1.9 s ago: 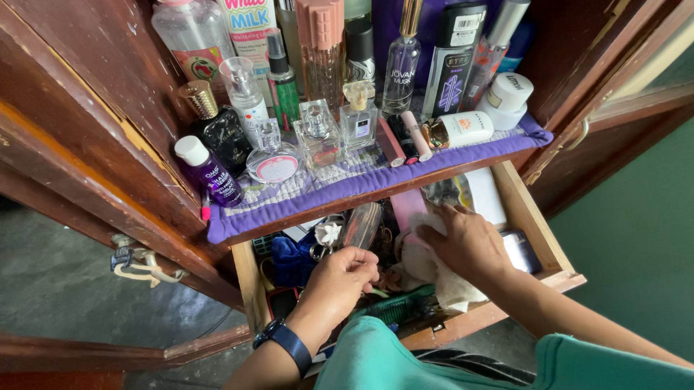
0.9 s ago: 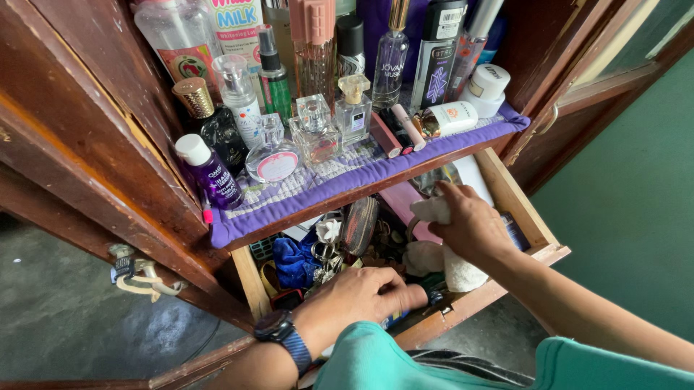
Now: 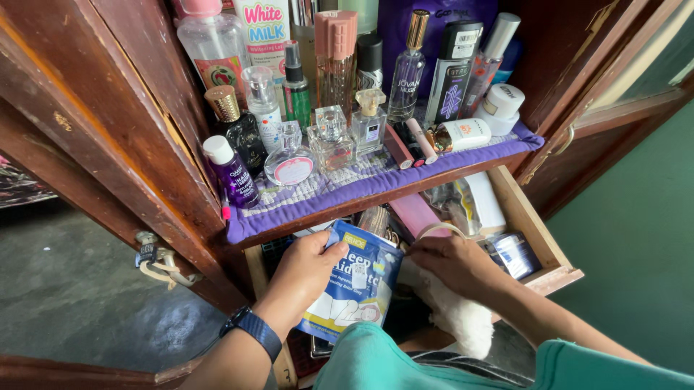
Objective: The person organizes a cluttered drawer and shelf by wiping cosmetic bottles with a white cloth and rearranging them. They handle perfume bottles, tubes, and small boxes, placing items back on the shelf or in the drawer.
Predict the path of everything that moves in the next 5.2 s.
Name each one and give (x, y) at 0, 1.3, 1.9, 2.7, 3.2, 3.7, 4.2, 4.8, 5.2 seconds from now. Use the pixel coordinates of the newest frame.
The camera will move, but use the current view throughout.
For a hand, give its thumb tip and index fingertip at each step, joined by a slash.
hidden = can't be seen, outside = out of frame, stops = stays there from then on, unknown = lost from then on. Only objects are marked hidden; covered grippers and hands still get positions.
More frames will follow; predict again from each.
white cloth: (455, 309) (536, 238) stops
blue sleep aid patch pouch: (352, 282) (450, 207) (443, 206) (455, 201) (432, 182) (443, 209) (444, 211) (446, 198) (461, 218)
left hand: (347, 245)/(350, 251) (460, 190)/(449, 189) (451, 186)/(440, 195) (437, 189)/(427, 183) (435, 180)/(417, 176) (441, 189)/(425, 194) (438, 195)/(437, 206) (448, 192)/(438, 207) (466, 172)/(447, 178)
right hand: (414, 251)/(412, 249) (500, 167)/(486, 149) (475, 169)/(464, 138) (457, 186)/(451, 178) (449, 181)/(446, 173) (460, 192)/(451, 181) (448, 204)/(458, 204) (448, 199)/(445, 219) (466, 207)/(463, 203)

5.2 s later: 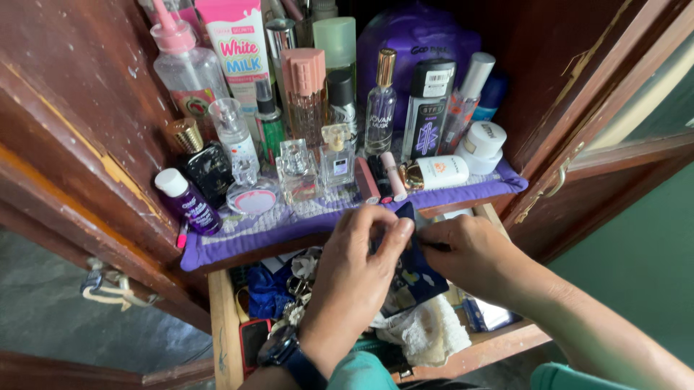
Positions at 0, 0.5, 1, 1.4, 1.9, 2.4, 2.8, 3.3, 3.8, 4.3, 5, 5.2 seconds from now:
white cloth: (426, 328) (426, 328) (426, 328) (426, 328) (426, 328) (426, 328) (441, 304) hidden hidden (624, 243) hidden (670, 269)
blue sleep aid patch pouch: (410, 265) (402, 267) (393, 269) (390, 264) (407, 246) (360, 234) (363, 239) (435, 162) (427, 153) (440, 176) (414, 136) (452, 147)
left hand: (404, 224)/(391, 226) (391, 207)/(391, 214) (376, 204)/(381, 213) (364, 197)/(370, 207) (387, 206)/(391, 211) (351, 204)/(360, 208) (340, 201)/(357, 201) (420, 147)/(455, 139) (436, 128)/(482, 142) (433, 163)/(486, 169) (431, 112)/(496, 151) (465, 142)/(511, 138)
right hand: (421, 251)/(422, 246) (428, 238)/(404, 224) (421, 244)/(403, 233) (434, 197)/(405, 217) (435, 202)/(423, 189) (434, 237)/(434, 233) (444, 272)/(436, 245) (459, 188)/(463, 142) (463, 194)/(475, 132) (475, 172)/(472, 136) (456, 199)/(410, 191) (488, 136)/(462, 110)

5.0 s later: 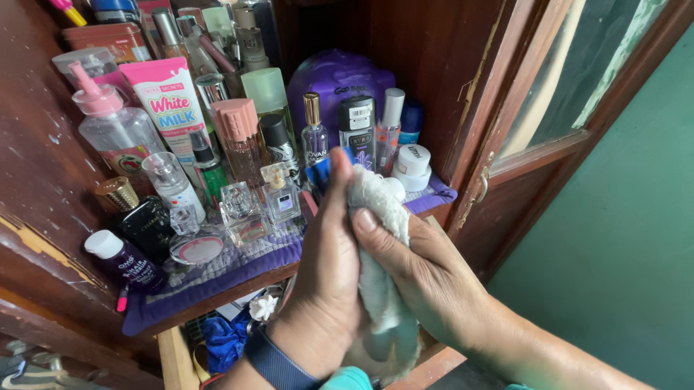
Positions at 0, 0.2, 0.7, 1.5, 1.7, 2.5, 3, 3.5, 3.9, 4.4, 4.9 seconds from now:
white cloth: (382, 260) (406, 242) (399, 250) (393, 272) (394, 281) (409, 263) (380, 247) (424, 262) (375, 264) (391, 312) (378, 301)
blue sleep aid patch pouch: (325, 173) (357, 178) (357, 178) (356, 200) (351, 215) (294, 186) (349, 227) (365, 224) (345, 233) (321, 244) (360, 214)
left hand: (330, 152)/(400, 175) (359, 173)/(407, 164) (354, 174)/(420, 177) (326, 177)/(386, 176) (308, 185)/(370, 188) (238, 151)/(276, 143) (337, 188)/(378, 182) (336, 194)/(306, 177) (330, 178)/(374, 174) (320, 204)/(325, 204) (344, 191)/(347, 187)
right hand: (364, 221)/(332, 220) (385, 165)/(368, 145) (394, 170)/(386, 151) (385, 191)/(368, 181) (374, 207)/(373, 191) (414, 203)/(409, 201) (375, 193)/(352, 173) (386, 200)/(388, 187) (361, 202)/(340, 177) (366, 251)/(368, 233) (395, 170)/(387, 163)

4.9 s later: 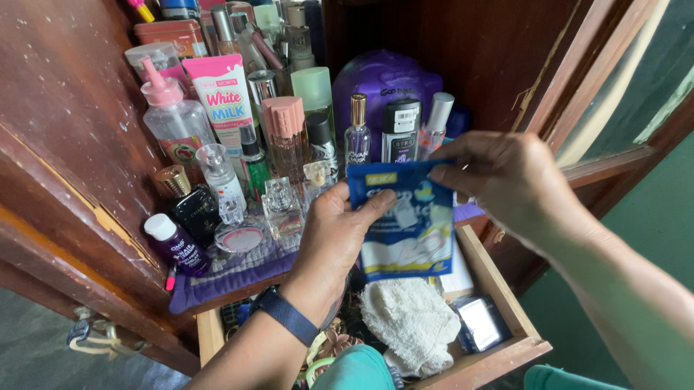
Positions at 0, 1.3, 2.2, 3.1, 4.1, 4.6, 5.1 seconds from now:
blue sleep aid patch pouch: (403, 220) (515, 16) (446, 60) (450, 59) (443, 63) (446, 74) (446, 74)
clear and orange spray bottle with silver cap: (435, 130) (449, 98) hidden hidden hidden hidden (447, 123)
left hand: (390, 196)/(393, 192) (460, 150)/(474, 117) (434, 139)/(453, 99) (436, 146)/(452, 93) (431, 149)/(452, 109) (426, 141)/(452, 92) (414, 181)/(438, 133)
right hand: (445, 179)/(436, 170) (590, 14)/outside (472, 70)/(470, 65) (477, 59)/(472, 53) (464, 75)/(455, 56) (482, 138)/(470, 129) (446, 137)/(466, 113)

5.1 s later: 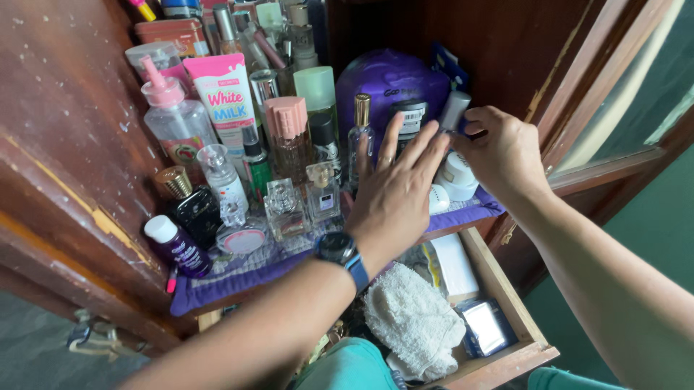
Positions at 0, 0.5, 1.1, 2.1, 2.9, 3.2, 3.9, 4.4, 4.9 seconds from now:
white cloth: (412, 319) (412, 319) (412, 319) (412, 319) (412, 319) (412, 319) (411, 327) (426, 337) (397, 332)
clear and orange spray bottle with silver cap: (449, 125) (443, 136) (445, 134) (438, 136) stops
left hand: (415, 185)/(440, 136) (389, 278)/(393, 236) (393, 283)/(394, 237) (398, 285)/(397, 239) (402, 282)/(402, 237) (367, 283)/(375, 253) (303, 332)/(306, 324) (322, 375)/(327, 360) (259, 339)/(265, 331)
right hand: (448, 139)/(470, 114) (435, 127)/(459, 123) (446, 119)/(464, 111) (444, 119)/(454, 95) (450, 142)/(462, 98) (450, 169)/(448, 150) (426, 293)/(409, 279) (427, 293)/(411, 279) (422, 294)/(400, 278)

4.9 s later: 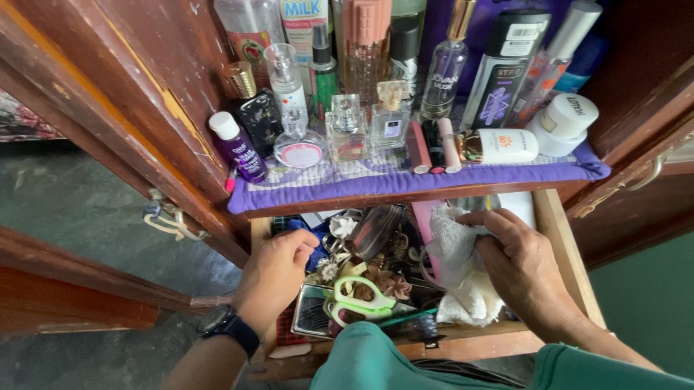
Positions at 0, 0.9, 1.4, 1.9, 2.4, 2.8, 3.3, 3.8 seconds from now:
white cloth: (464, 269) (314, 267) (313, 265) (314, 249) (326, 273) (321, 271) (335, 267) (367, 266)
flat pink plastic case: (427, 230) (427, 230) (427, 230) (427, 230) (426, 226) (391, 252) (363, 318) hidden
clear plastic bag with white paper: (501, 207) (501, 207) (501, 207) (501, 207) (501, 207) (501, 207) (501, 207) (491, 219)
left hand: (305, 248)/(312, 242) (326, 249)/(339, 237) (311, 237)/(321, 225) (310, 199)/(335, 190) (318, 232)/(326, 224) (310, 229)/(320, 230) (326, 229)/(338, 222) (366, 232)/(370, 209)
right hand: (485, 241)/(463, 220) (339, 259)/(347, 230) (446, 253)/(454, 228) (384, 275)/(386, 264) (423, 258)/(451, 206) (377, 279)/(414, 240) (344, 298)/(333, 269) (481, 247)/(489, 231)

